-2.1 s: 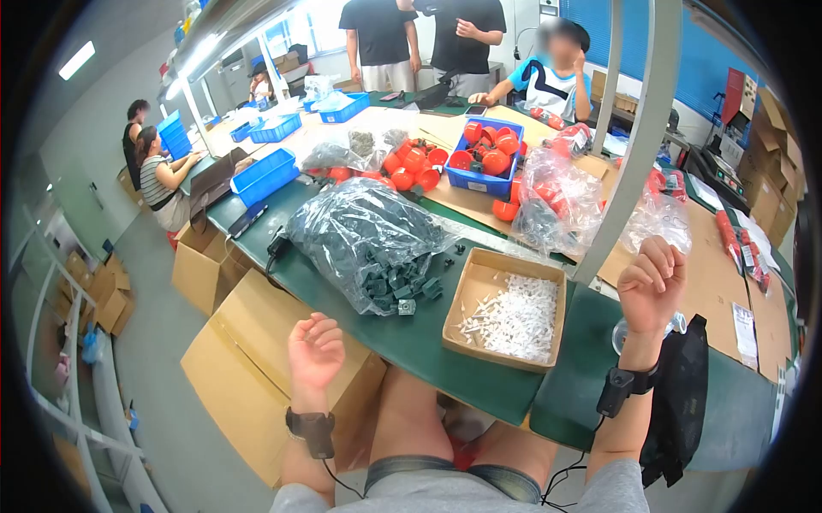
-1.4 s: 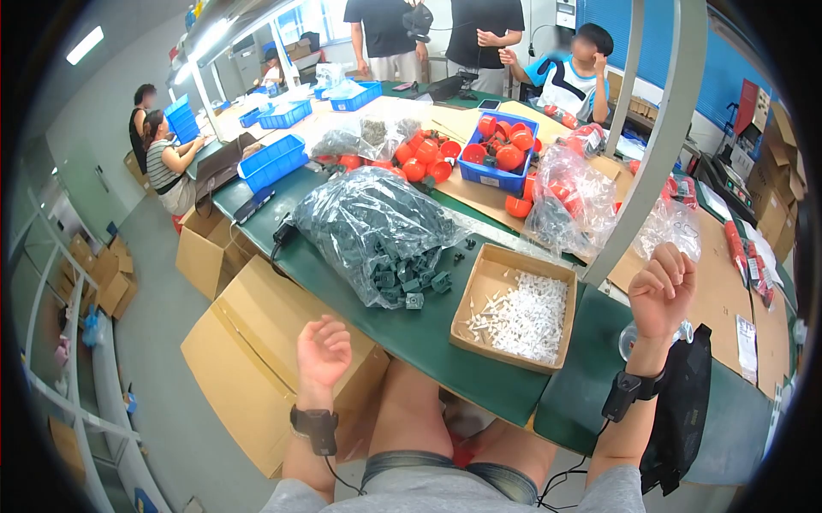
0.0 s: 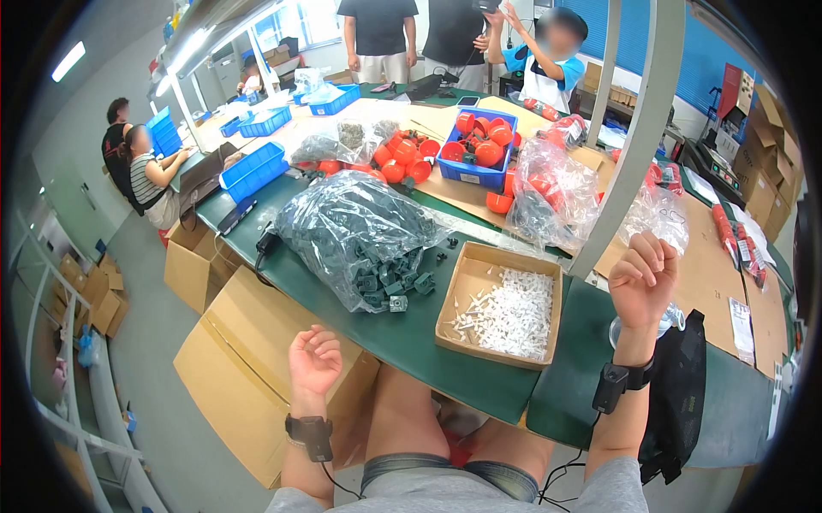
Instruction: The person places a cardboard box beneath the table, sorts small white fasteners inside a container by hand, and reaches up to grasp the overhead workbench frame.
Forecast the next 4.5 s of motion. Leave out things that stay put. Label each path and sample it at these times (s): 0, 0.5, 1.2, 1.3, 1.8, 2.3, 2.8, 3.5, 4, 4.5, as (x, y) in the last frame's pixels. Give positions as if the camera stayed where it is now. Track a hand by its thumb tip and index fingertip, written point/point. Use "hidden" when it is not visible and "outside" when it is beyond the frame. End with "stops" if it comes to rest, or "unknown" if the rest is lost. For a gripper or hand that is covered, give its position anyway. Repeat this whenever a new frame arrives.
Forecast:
left hand: (311, 330)/(309, 329) (310, 331)/(309, 329) (294, 306)/(296, 303) (289, 302)/(289, 300) (282, 310)/(282, 310) (291, 300)/(295, 299) (299, 303)/(303, 302) (286, 313)/(289, 313) (274, 320)/(278, 319) (272, 330)/(277, 329)
right hand: (663, 240)/(662, 264) (662, 240)/(662, 262) (653, 241)/(652, 261) (655, 239)/(654, 260) (650, 240)/(650, 261) (633, 235)/(632, 261) (629, 241)/(630, 267) (620, 251)/(620, 274) stops

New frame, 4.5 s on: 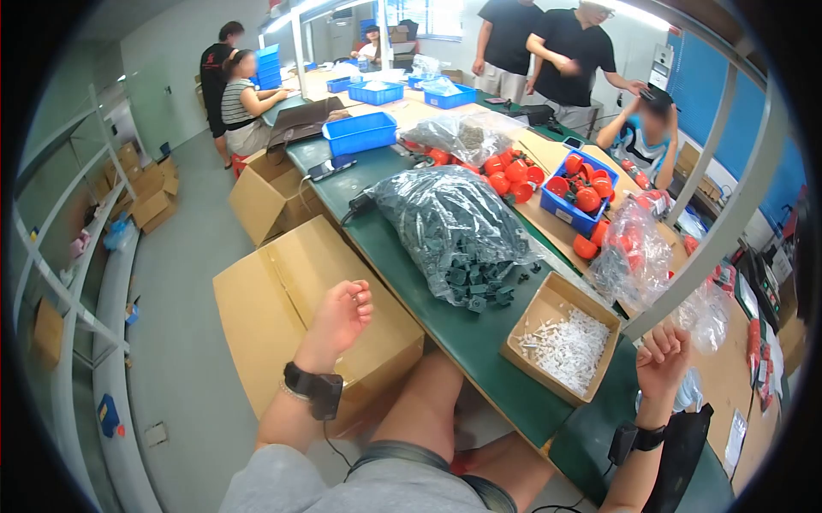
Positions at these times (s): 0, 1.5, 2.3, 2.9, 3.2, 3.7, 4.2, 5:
large taped cardboard box: (308, 314) (308, 314) (312, 325) (304, 326) (305, 327) (309, 328) (310, 322) (324, 300)
left hand: (358, 286)/(362, 287) (382, 341)/(384, 340) (343, 384)/(321, 353) (345, 392)/(322, 352) (346, 392)/(321, 356) (349, 391)/(322, 356) (351, 391)/(325, 356) (362, 394)/(335, 356)
right hand: (678, 325)/(673, 342) (615, 360)/(609, 370) (600, 372)/(595, 382) (620, 380)/(614, 380) (616, 383)/(620, 372) (598, 390)/(604, 380) (598, 390)/(605, 381) (652, 401)/(659, 381)

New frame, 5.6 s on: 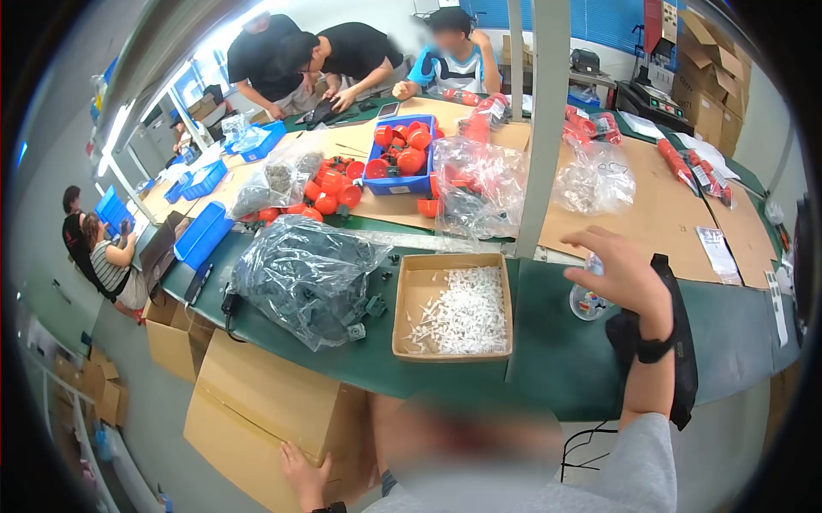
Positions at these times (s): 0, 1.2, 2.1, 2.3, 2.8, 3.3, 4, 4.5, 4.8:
cardboard tray of white fasteners: (452, 307) (452, 306) (445, 322) stops
right hand: (575, 271)/(572, 240) (490, 283)/(489, 271) (472, 313)/(474, 310) (472, 310)/(473, 307) (474, 302)/(471, 297) stops

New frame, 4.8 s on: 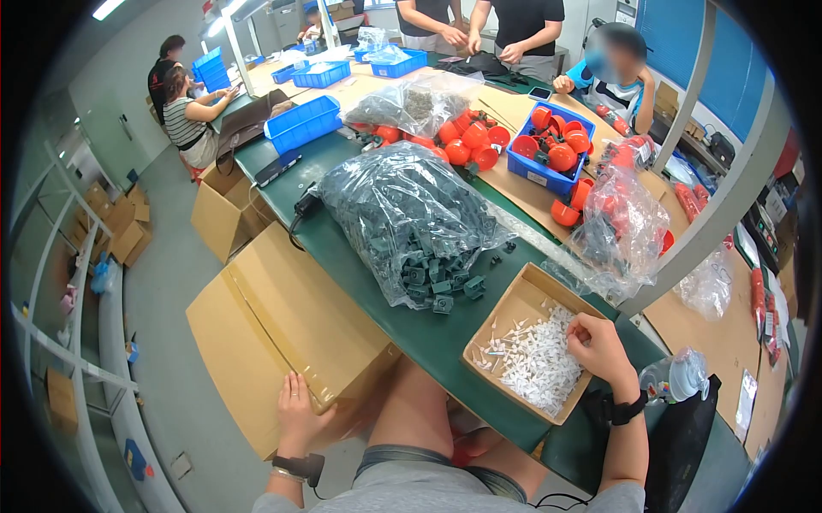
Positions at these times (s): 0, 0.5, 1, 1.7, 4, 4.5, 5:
large taped cardboard box: (288, 337) (286, 333) (285, 334) (284, 333) (305, 313) (303, 322) hidden
left hand: (331, 407)/(298, 377) (332, 407)/(297, 376) (332, 408)/(301, 376) (328, 406)/(295, 374) (329, 406)/(298, 377) (319, 391)/(302, 368) unknown
right hand: (573, 339)/(573, 336) (572, 336)/(571, 330) (603, 259)/(606, 259) (514, 253)/(518, 242) unknown

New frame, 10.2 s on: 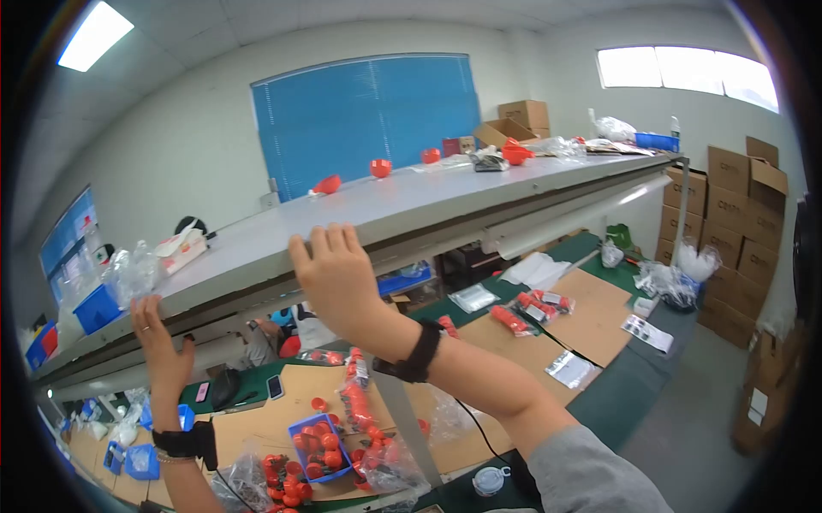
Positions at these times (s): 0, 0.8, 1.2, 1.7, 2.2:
left hand: (178, 341)/(155, 297) (172, 341)/(150, 295) (153, 320)/(141, 292) (171, 340)/(151, 299) outside
right hand: (312, 269)/(305, 236) (308, 271)/(304, 236) (285, 261)/(294, 237) (295, 260)/(303, 242) (308, 300)/(294, 256)

